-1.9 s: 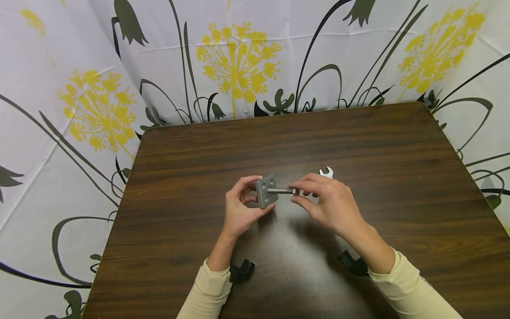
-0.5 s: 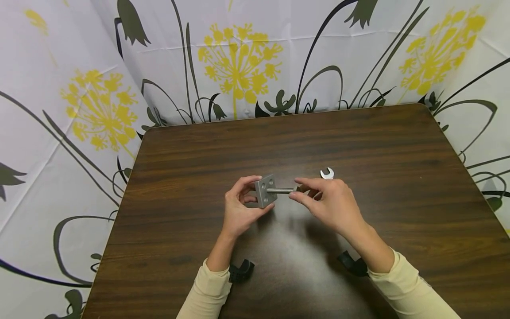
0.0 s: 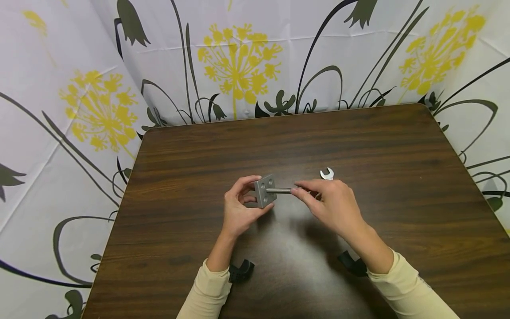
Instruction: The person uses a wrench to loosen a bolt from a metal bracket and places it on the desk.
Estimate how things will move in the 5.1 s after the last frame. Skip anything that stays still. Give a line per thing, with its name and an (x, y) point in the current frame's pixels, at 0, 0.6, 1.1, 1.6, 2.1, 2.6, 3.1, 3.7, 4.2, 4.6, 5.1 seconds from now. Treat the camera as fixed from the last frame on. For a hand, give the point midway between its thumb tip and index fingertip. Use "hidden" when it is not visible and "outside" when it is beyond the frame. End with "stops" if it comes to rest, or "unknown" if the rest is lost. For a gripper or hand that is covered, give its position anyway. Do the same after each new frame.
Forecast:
square metal bracket with holes: (265, 191) (264, 191) (265, 191) (265, 191) (263, 190) (261, 191) (259, 190) (267, 197) (273, 206) stops
steel hex bolt: (282, 191) (282, 191) (281, 192) (282, 192) (282, 193) (286, 189) (309, 173) (315, 187) (312, 199) (312, 203) (309, 202)
left hand: (256, 192) (256, 192) (256, 192) (256, 192) (254, 192) (252, 192) (250, 191) (260, 196) (265, 205) stops
right hand: (281, 189) (281, 192) (281, 193) (281, 192) (281, 197) (284, 197) (301, 187) (305, 200) (303, 208) (301, 211) (299, 215)

